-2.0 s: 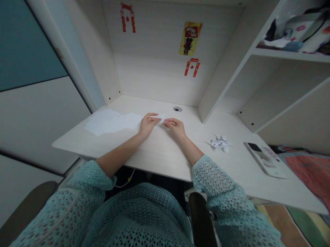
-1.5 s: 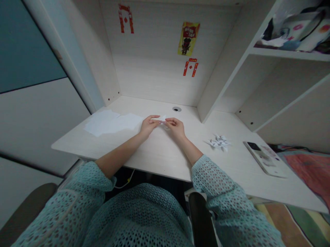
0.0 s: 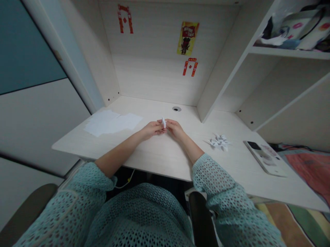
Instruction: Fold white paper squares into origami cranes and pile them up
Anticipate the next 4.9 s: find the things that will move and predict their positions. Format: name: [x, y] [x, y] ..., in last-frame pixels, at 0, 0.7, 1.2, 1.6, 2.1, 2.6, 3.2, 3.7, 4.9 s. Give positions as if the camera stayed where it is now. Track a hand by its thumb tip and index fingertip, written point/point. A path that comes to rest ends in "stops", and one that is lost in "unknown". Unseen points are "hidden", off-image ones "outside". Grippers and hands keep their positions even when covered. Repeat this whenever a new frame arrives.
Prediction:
right hand: [165, 122]/[159, 123] [165, 120]/[165, 119] [166, 120]/[165, 121] [167, 119]/[166, 121] [168, 119]/[167, 120] [167, 120]/[166, 120] [167, 120]/[165, 121] [169, 118]/[167, 119] [165, 120]/[164, 121]

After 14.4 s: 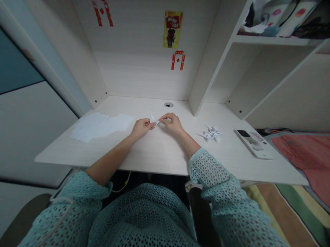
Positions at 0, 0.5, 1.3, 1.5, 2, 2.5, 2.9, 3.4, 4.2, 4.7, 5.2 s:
left hand: [156, 124]/[154, 127] [157, 123]/[154, 126] [159, 123]/[154, 127] [158, 123]/[155, 126] [158, 123]/[155, 125] [155, 123]/[154, 124] [155, 123]/[155, 122] [155, 120]/[156, 120] stops
right hand: [161, 120]/[161, 121] [161, 118]/[161, 119] [160, 119]/[161, 121] [161, 117]/[161, 120] [160, 118]/[161, 121] [158, 121]/[157, 120] [157, 122]/[159, 125] stops

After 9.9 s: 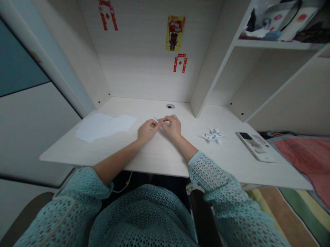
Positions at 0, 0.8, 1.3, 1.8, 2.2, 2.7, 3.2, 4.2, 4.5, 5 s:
left hand: [161, 124]/[158, 126] [157, 122]/[158, 128] [157, 120]/[156, 124] [155, 119]/[154, 123] [157, 121]/[156, 126] [157, 119]/[156, 124] [155, 118]/[156, 122] [155, 118]/[156, 123] [158, 119]/[157, 126] [154, 117]/[154, 123]

